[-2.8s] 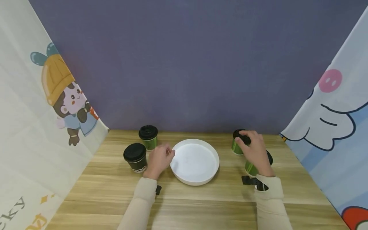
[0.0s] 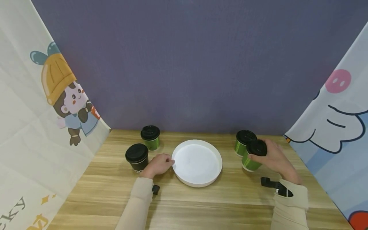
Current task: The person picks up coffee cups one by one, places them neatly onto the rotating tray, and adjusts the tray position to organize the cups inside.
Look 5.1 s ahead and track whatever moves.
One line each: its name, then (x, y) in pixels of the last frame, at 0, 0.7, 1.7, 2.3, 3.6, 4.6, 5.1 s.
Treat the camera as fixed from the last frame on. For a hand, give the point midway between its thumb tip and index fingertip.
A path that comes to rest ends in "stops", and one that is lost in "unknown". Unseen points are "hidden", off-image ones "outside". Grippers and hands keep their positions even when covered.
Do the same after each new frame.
green coffee cup with black lid: (254, 156) (243, 150) (225, 149) (216, 151) (195, 160) (191, 161) (192, 161)
right hand: (257, 148) (247, 143) (229, 143) (218, 147) (196, 156) (190, 156) (190, 156)

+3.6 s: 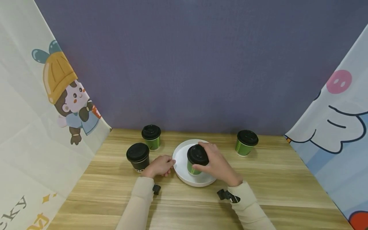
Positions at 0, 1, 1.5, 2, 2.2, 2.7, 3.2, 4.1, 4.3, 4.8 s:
green coffee cup with black lid: (197, 160) (193, 160) (193, 160) (192, 160) (193, 160) (191, 158) (190, 157) (186, 160) stops
green coffee cup with black lid: (246, 143) (246, 143) (246, 143) (246, 143) (246, 143) (246, 143) (246, 143) (244, 151) stops
left hand: (175, 166) (175, 166) (175, 170) (176, 174) (176, 174) (174, 171) (174, 168) (170, 165) (171, 166) (171, 175)
right hand: (197, 155) (191, 155) (192, 156) (194, 153) (200, 148) (216, 143) (235, 140) (245, 149) stops

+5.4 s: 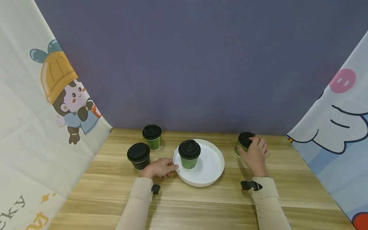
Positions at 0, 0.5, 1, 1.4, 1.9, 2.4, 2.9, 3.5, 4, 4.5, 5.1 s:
white round rotating tray: (199, 163) (199, 163) (199, 163) (200, 163) (200, 163) (201, 163) (205, 156) (204, 156) (205, 156) (205, 156) (203, 160)
green coffee cup with black lid: (189, 155) (189, 154) (189, 152) (189, 152) (190, 151) (191, 151) (195, 144) (195, 142) (195, 142) (196, 141) (194, 145)
green coffee cup with black lid: (245, 144) (242, 145) (243, 146) (243, 147) (244, 148) (246, 146) (245, 133) (240, 132) (234, 133) (225, 139) (215, 151)
left hand: (176, 170) (176, 169) (175, 166) (175, 163) (175, 162) (179, 171) (184, 166) (182, 161) (181, 157) (182, 161) (180, 169)
right hand: (247, 143) (244, 142) (244, 143) (246, 141) (247, 140) (251, 137) (249, 125) (244, 126) (237, 129) (225, 135) (213, 146)

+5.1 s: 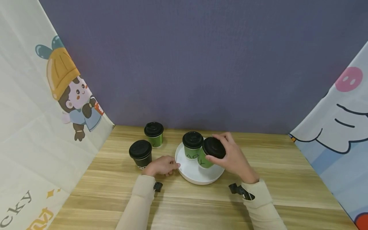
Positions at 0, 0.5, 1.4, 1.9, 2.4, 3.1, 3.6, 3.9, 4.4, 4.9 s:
green coffee cup with black lid: (193, 145) (193, 144) (193, 142) (194, 142) (195, 142) (196, 141) (197, 141) stops
green coffee cup with black lid: (211, 153) (205, 157) (199, 161) (197, 162) (196, 162) (196, 161) (194, 161) (193, 160) stops
left hand: (178, 169) (177, 167) (176, 165) (176, 162) (177, 161) (177, 165) (177, 162) (177, 159) (176, 155) (176, 145)
right hand: (211, 147) (204, 152) (198, 156) (195, 158) (194, 157) (198, 151) (220, 144) (226, 149) (226, 154) (226, 156)

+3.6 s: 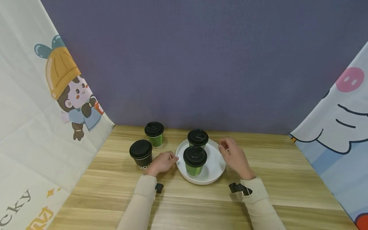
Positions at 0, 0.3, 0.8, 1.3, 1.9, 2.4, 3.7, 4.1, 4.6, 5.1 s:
green coffee cup with black lid: (198, 141) (198, 141) (199, 141) (200, 141) (201, 141) (202, 142) (204, 142) stops
green coffee cup with black lid: (195, 161) (194, 160) (193, 159) (192, 158) (191, 157) (189, 156) (188, 155) stops
left hand: (177, 162) (177, 159) (177, 155) (176, 145) (152, 136) (151, 141) (153, 146) stops
right hand: (221, 145) (227, 149) (227, 154) (227, 156) (226, 156) (225, 158) (225, 153) stops

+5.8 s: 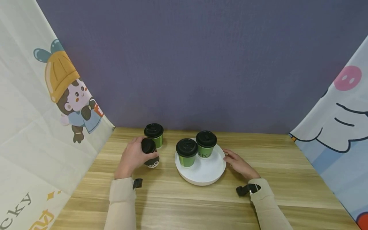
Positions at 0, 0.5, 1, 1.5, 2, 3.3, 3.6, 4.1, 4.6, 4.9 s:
green coffee cup with black lid: (187, 153) (187, 152) (187, 151) (187, 151) (187, 150) (187, 147) (188, 147) stops
black coffee cup with white lettering: (149, 153) (155, 152) (156, 153) (156, 153) (158, 153) (165, 153) (168, 153) (171, 154) (176, 154) (177, 154)
left hand: (152, 146) (158, 144) (160, 145) (160, 145) (162, 145) (169, 146) (171, 146) (176, 147) (180, 148) (182, 147)

